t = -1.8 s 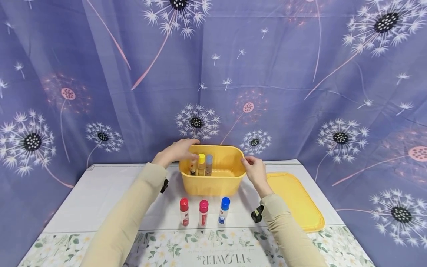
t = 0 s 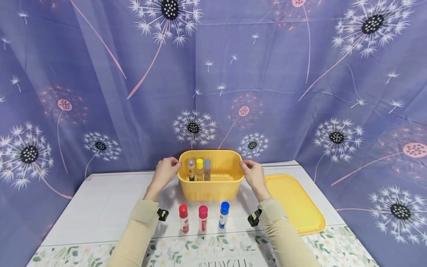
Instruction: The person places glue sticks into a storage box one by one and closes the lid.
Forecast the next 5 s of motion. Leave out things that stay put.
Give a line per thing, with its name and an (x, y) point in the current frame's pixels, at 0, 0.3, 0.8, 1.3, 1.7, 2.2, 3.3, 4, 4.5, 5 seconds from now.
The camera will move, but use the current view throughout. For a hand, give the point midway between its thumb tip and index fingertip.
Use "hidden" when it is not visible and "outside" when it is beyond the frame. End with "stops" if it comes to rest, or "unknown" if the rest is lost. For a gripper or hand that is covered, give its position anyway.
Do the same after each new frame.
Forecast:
glue stick with dark blue cap: (223, 215) (223, 215) (223, 215) (223, 215) (223, 215) (223, 214) (226, 209) (228, 170) (220, 156) (220, 161)
right hand: (242, 163) (244, 161) (241, 162) (229, 185) (223, 203) (223, 208) (225, 203) (227, 163) (221, 147) (220, 154)

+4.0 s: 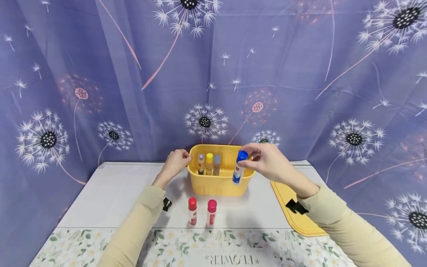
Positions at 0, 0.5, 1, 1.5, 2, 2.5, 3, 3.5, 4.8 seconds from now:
glue stick with dark blue cap: (240, 167) (232, 152) (230, 157) (226, 162) (225, 164) stops
right hand: (240, 161) (234, 144) (231, 150) (228, 156) (226, 158) (226, 159) (226, 159) (225, 159) (229, 175)

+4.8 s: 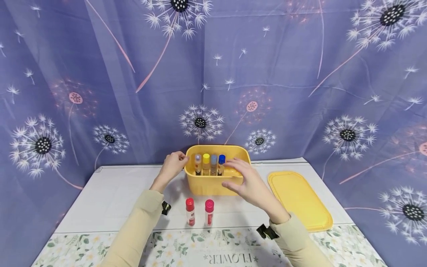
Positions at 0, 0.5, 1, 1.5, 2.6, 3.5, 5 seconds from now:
glue stick with pink cap: (209, 212) (209, 212) (209, 212) (209, 212) (216, 204) (227, 169) (230, 158)
right hand: (224, 174) (214, 202) (209, 208) (208, 209) (215, 203) (228, 165) (231, 153)

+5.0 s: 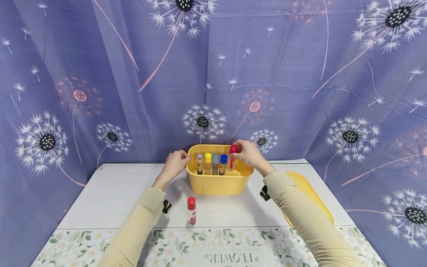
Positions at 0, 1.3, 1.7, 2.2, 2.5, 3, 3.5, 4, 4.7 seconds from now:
right hand: (233, 152) (232, 161) (232, 161) (232, 161) (232, 161) (232, 160) (231, 150) (222, 156) (198, 190)

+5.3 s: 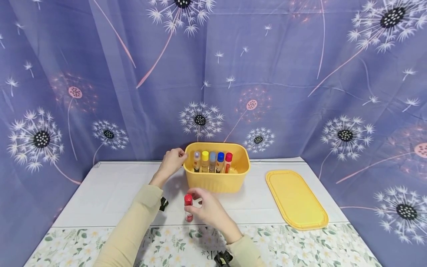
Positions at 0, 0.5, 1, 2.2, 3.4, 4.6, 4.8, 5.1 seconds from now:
glue stick with red cap: (189, 208) (189, 208) (187, 212) (219, 186) (240, 148) (237, 160) stops
right hand: (188, 201) (187, 203) (186, 212) (218, 184) (241, 144) (238, 156) stops

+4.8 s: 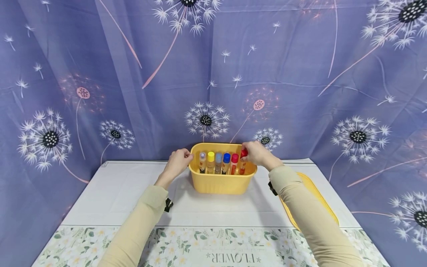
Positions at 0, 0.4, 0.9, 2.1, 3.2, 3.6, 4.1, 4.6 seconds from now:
right hand: (244, 158) (244, 159) (243, 160) (242, 160) (238, 152) (242, 146) (263, 149) (296, 169)

